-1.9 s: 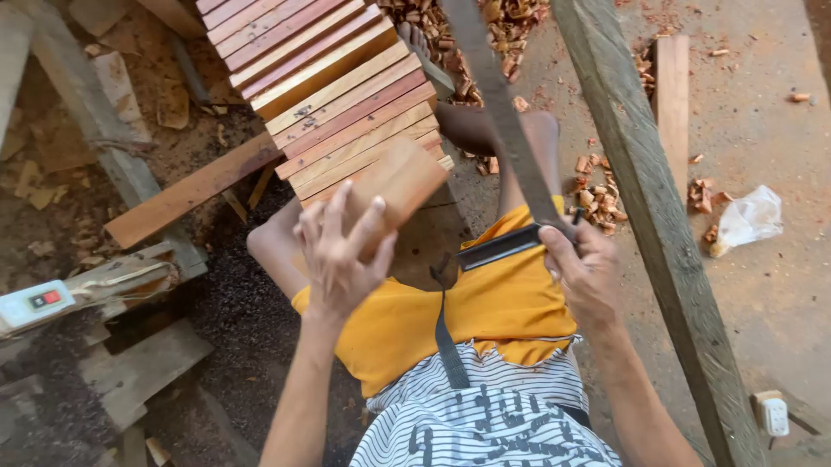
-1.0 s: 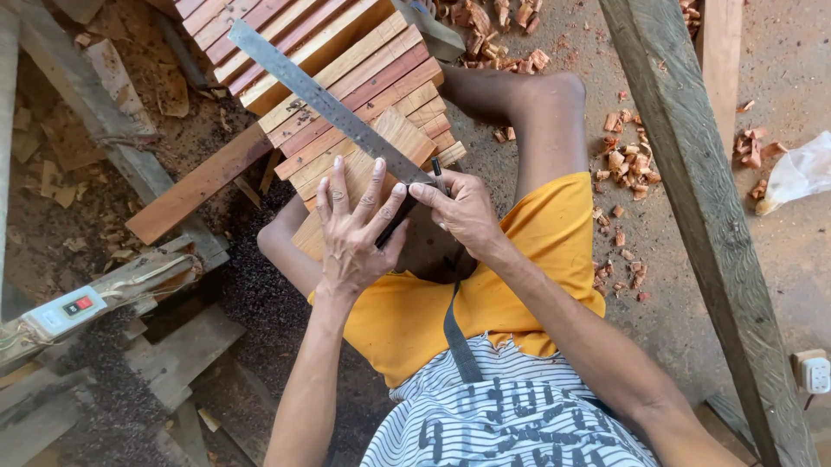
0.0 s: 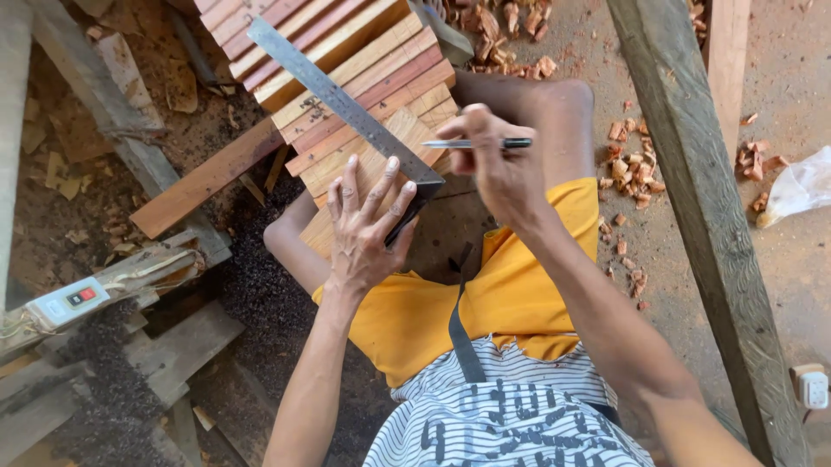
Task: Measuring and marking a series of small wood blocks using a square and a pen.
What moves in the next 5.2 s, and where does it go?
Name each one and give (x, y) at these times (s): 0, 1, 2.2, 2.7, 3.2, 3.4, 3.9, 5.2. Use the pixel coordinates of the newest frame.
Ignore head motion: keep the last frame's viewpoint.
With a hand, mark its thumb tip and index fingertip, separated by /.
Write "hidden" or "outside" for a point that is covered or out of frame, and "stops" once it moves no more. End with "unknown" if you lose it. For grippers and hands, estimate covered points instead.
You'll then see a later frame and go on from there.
metal try square with black handle: (361, 121) (367, 107) (366, 97) (363, 94) (364, 95) (363, 96) (362, 103) (386, 138)
pen with black cap: (478, 143) (464, 168) (458, 194) (458, 192) (464, 193) (462, 196) (507, 194) (486, 215)
orange-brown wood block: (370, 179) (383, 166) (383, 198) (379, 197) (380, 199) (379, 199) (372, 205) (400, 212)
left hand: (412, 220)/(413, 185) (417, 227)/(386, 161) (406, 220)/(406, 183) (409, 221)/(405, 182) (406, 220)/(405, 183) (408, 220)/(405, 183) (404, 223)/(400, 190) (399, 245)/(392, 203)
right hand: (481, 112)/(447, 131) (433, 177)/(435, 182) (422, 190)/(416, 192) (424, 188)/(416, 190) (424, 192)/(414, 186) (424, 191)/(413, 184) (517, 159)/(480, 172) (453, 214)/(451, 218)

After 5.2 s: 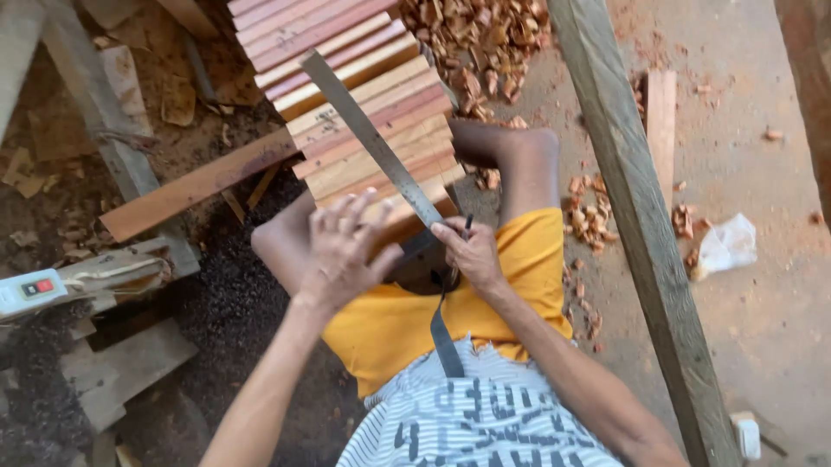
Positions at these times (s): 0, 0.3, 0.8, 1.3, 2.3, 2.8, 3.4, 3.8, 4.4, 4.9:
metal try square with black handle: (383, 156) (436, 124) (460, 151) (366, 141) (388, 154) (372, 138) (376, 147) (596, 126) (411, 262) (322, 232)
pen with black cap: (465, 233) (517, 226) (521, 254) (446, 228) (455, 236) (411, 147) (457, 218) (655, 222) (461, 276) (395, 218)
orange-brown wood block: (390, 218) (391, 231) (373, 228) (345, 209) (349, 218) (347, 213) (346, 226) (301, 143) (342, 254) (301, 254)
left hand: (385, 249)/(384, 208) (396, 266)/(382, 237) (341, 244)/(344, 216) (393, 240)/(392, 197) (392, 234)/(401, 206) (394, 230)/(396, 202) (405, 247)/(399, 200) (351, 180)/(257, 103) (344, 313)/(280, 289) (282, 254)/(270, 238)
right hand: (436, 229)/(433, 234) (481, 221)/(475, 220) (498, 238)/(489, 238) (419, 219)/(416, 228) (435, 240)/(431, 242) (404, 135)/(400, 129) (433, 213)/(435, 226) (616, 203)/(613, 190) (437, 259)/(425, 238) (367, 196)/(370, 205)

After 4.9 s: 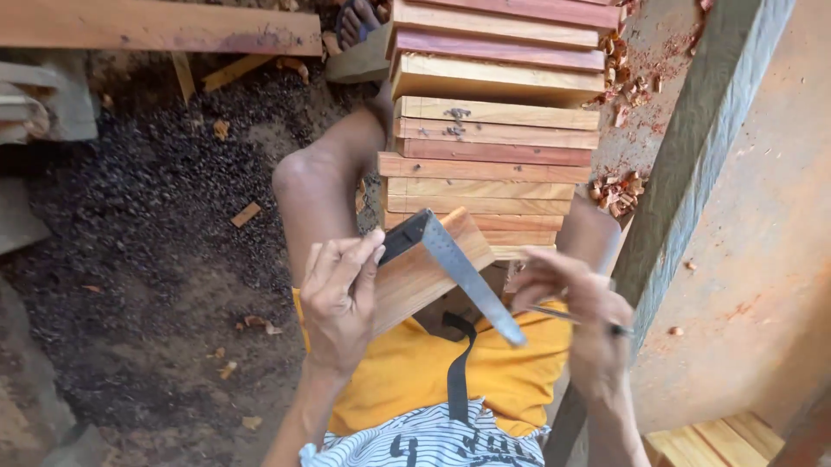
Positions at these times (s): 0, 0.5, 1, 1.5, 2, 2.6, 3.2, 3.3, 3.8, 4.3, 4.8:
metal try square with black handle: (458, 266) (454, 263) (454, 255) (455, 251) (454, 251) (459, 253) (474, 291) (463, 301) (494, 341) (480, 305) (478, 299)
pen with black cap: (578, 319) (513, 283) (504, 275) (503, 271) (504, 271) (504, 267) (549, 304) (582, 254) (537, 276) (540, 272) (596, 310)
orange-brown wood block: (413, 275) (390, 264) (392, 254) (394, 252) (394, 252) (401, 253) (428, 282) (426, 291) (439, 292) (396, 275) (396, 263)
left hand: (379, 254)/(378, 231) (397, 253)/(384, 225) (397, 252)/(384, 221) (399, 252)/(387, 220) (399, 250)/(389, 219) (401, 251)/(391, 219) (398, 265)/(387, 238) (380, 279)/(364, 248) (421, 294)/(418, 258) (419, 278)/(418, 246) (420, 275)/(423, 238)
right hand: (558, 274)/(522, 261) (497, 274)/(497, 251) (490, 267)/(494, 253) (488, 265)/(488, 249) (487, 266)/(487, 249) (485, 254)/(485, 238) (529, 272)/(530, 237) (505, 277)/(500, 231) (504, 280)/(492, 247) (496, 274)/(490, 221) (677, 337)/(575, 264)

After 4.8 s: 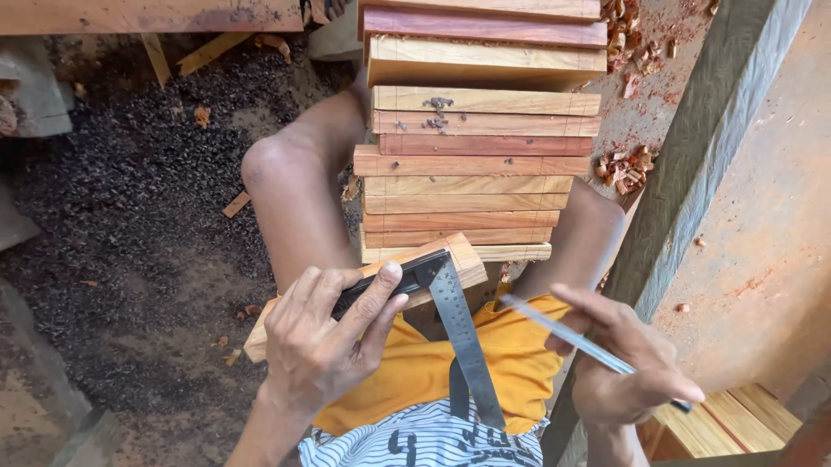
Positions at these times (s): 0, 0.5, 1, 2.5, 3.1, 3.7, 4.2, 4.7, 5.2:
metal try square with black handle: (461, 327) (462, 323) (466, 317) (482, 350) (610, 306) (459, 277) (381, 263) (379, 253) (375, 246)
pen with black cap: (591, 349) (528, 351) (530, 343) (554, 361) (630, 376) (570, 336) (596, 325) (577, 299) (568, 296)
orange-brown wood block: (367, 292) (367, 291) (369, 287) (383, 315) (431, 249) (445, 262) (431, 230) (418, 221) (414, 214)
left hand: (398, 298)/(397, 262) (400, 298)/(395, 263) (405, 296)/(396, 267) (414, 303)/(406, 268) (425, 208)/(425, 170) (427, 316)/(438, 272) (389, 276)/(398, 248) (381, 268)/(386, 244) (378, 262)/(388, 240)
right hand: (683, 393)/(568, 291) (506, 331)/(519, 311) (506, 319)/(515, 310) (540, 323)/(532, 295) (612, 344)/(598, 336) (610, 317)/(551, 311) (574, 299)/(569, 278) (551, 272)/(557, 265) (540, 266)/(547, 263)

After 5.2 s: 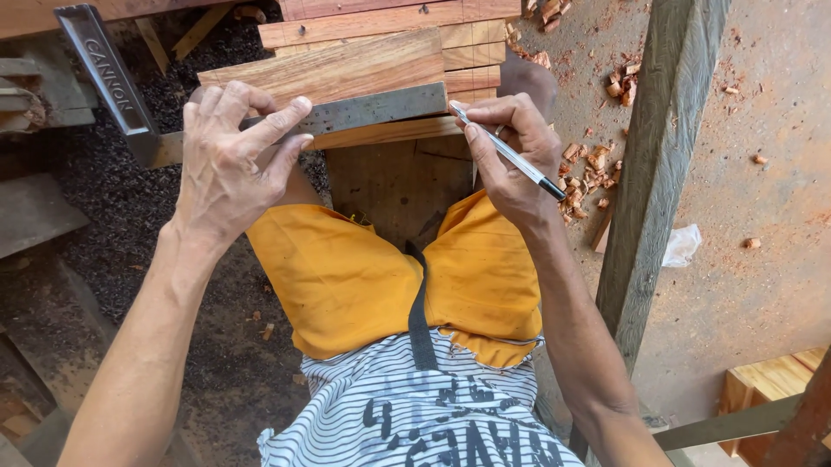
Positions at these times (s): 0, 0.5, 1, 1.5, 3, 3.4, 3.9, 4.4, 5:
metal try square with black handle: (296, 123) (296, 122) (293, 123) (315, 74) (416, 1) outside outside outside (426, 106)
pen with black cap: (509, 153) (504, 152) (498, 149) (502, 135) (502, 111) (498, 109) (520, 86) (500, 58) (501, 195)
orange-brown wood block: (325, 83) (325, 82) (321, 84) (346, 95) (334, 89) (332, 91) (334, 94) (330, 89) (336, 86)
left hand: (307, 145)/(305, 113) (305, 144)/(299, 113) (304, 144)/(301, 108) (330, 1)/outside (404, 165)/(429, 126) (401, 150)/(431, 118) (403, 153)/(436, 119) (400, 150)/(435, 117) (426, 247)/(447, 226)
right hand: (470, 125)/(473, 117) (465, 121)/(466, 117) (461, 115)/(463, 113) (461, 113)/(468, 114) (464, 100)/(471, 104) (462, 99)/(472, 107) (475, 71)/(476, 84) (459, 33)/(462, 38) (470, 200)/(452, 212)

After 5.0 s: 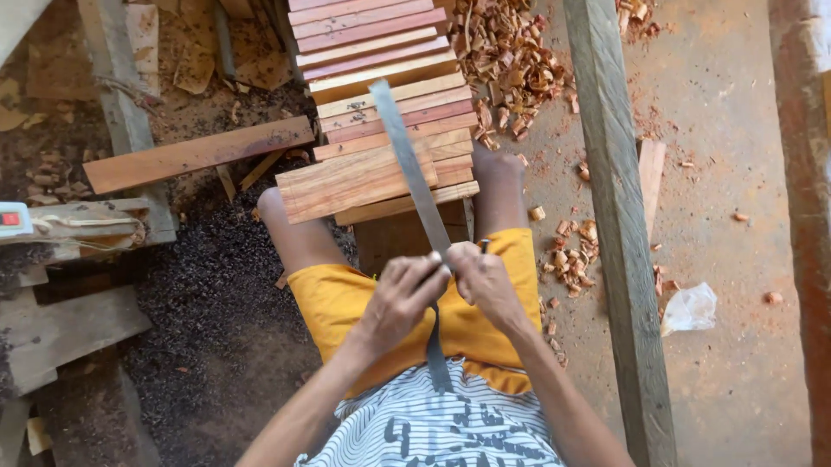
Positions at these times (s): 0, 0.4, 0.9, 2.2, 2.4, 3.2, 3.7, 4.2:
metal try square with black handle: (418, 188) (408, 281) (443, 257) (530, 232) (635, 190) (527, 165) (408, 118) (412, 119)
pen with black cap: (483, 246) (462, 280) hidden (647, 261) (669, 273) (568, 248) (455, 185) (454, 181)
orange-brown wood block: (357, 180) (359, 189) (540, 199) hidden hidden hidden hidden hidden
pale yellow wood block: (403, 204) (403, 204) (403, 204) (403, 204) (396, 190) (422, 151) (410, 139) (407, 138)
left hand: (428, 289)/(441, 267) (357, 214)/(325, 156) (507, 246)/(492, 171) (346, 211)/(338, 191) (386, 230)/(384, 204) (398, 206)/(399, 167) (414, 218)/(425, 166) (402, 206)/(423, 175)
right hand: (460, 253)/(448, 264) (456, 290)/(479, 296) (436, 267)/(443, 252) (602, 293)/(606, 280) (630, 275)/(632, 268) (542, 248)/(543, 241) (431, 187)/(429, 189) (430, 184)/(424, 185)

